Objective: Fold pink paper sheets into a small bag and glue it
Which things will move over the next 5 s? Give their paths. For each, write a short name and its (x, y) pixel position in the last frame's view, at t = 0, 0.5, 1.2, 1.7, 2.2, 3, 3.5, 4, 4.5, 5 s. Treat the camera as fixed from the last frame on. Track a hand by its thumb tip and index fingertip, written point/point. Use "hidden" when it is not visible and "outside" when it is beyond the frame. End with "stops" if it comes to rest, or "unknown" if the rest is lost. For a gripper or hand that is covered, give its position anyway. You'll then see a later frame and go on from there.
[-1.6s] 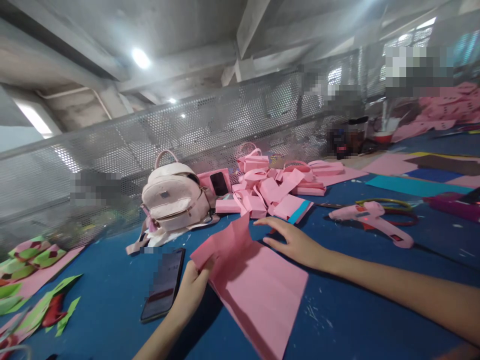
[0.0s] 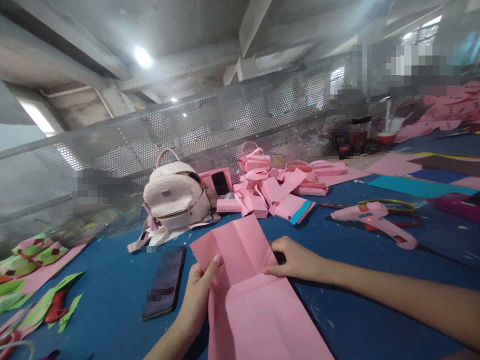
creased pink paper sheet: (252, 297) (250, 300) (251, 304) (250, 304) (244, 296) (248, 295) (218, 301) (217, 266) (221, 258) (180, 258)
left hand: (223, 255)/(226, 263) (222, 254)/(225, 257) (227, 259)/(232, 274) (227, 258)/(232, 267) (216, 250)/(217, 264) (219, 253)/(221, 260) (215, 241)/(213, 250) (200, 219)/(205, 214) (210, 268)/(212, 258) (237, 249)/(240, 228)
right hand: (263, 271)/(281, 265) (261, 271)/(282, 265) (262, 279)/(274, 277) (260, 275)/(277, 272) (259, 262)/(257, 256) (260, 258)/(254, 251) (267, 247)/(252, 250) (269, 272)/(270, 278) (263, 262)/(263, 270) (236, 237)/(240, 243)

